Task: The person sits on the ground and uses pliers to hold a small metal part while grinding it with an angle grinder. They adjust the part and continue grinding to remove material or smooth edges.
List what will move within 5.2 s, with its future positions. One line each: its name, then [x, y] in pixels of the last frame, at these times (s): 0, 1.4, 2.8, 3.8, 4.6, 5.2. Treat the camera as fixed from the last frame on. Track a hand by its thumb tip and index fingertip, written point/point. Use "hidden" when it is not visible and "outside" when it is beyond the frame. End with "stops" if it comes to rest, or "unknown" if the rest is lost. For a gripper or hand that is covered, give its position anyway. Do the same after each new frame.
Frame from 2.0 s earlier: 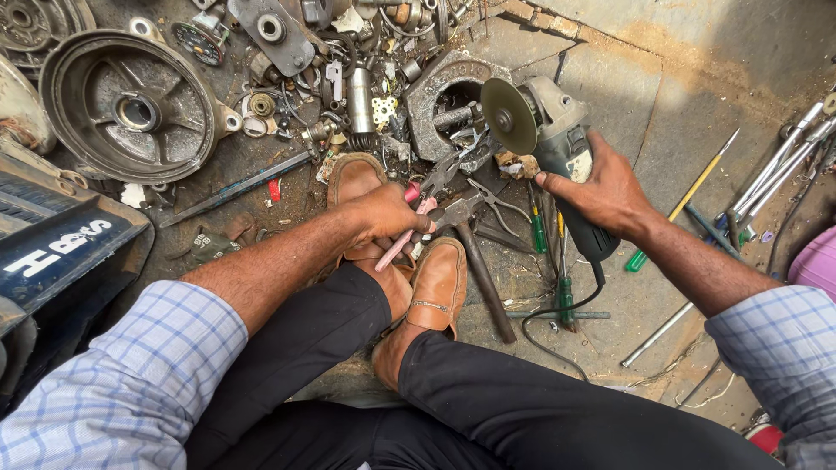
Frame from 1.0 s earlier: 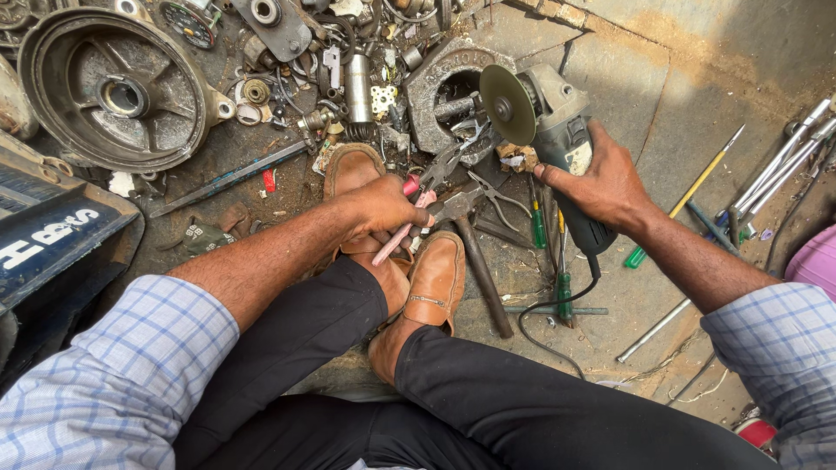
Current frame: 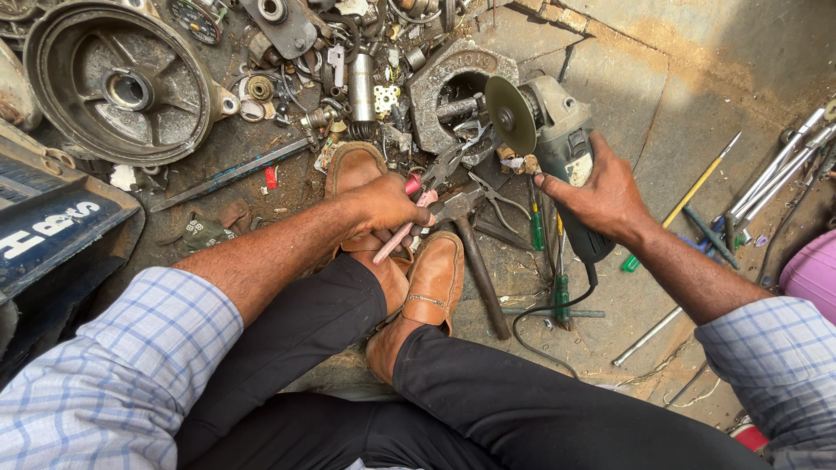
right hand: [539, 183]/[592, 134] [535, 184]/[582, 139] [535, 194]/[570, 157] stops

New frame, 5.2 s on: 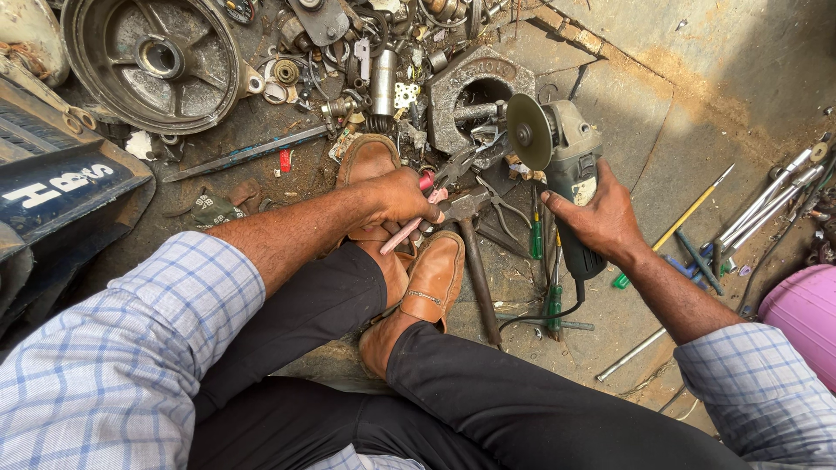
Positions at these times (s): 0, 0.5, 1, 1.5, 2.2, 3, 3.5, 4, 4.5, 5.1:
right hand: [548, 196]/[584, 166] [549, 198]/[584, 167] [549, 200]/[586, 168] [552, 200]/[587, 167] [550, 200]/[590, 166] [550, 200]/[591, 165] [551, 201]/[592, 164] [548, 197]/[601, 155] [551, 199]/[595, 162] [548, 197]/[594, 157]

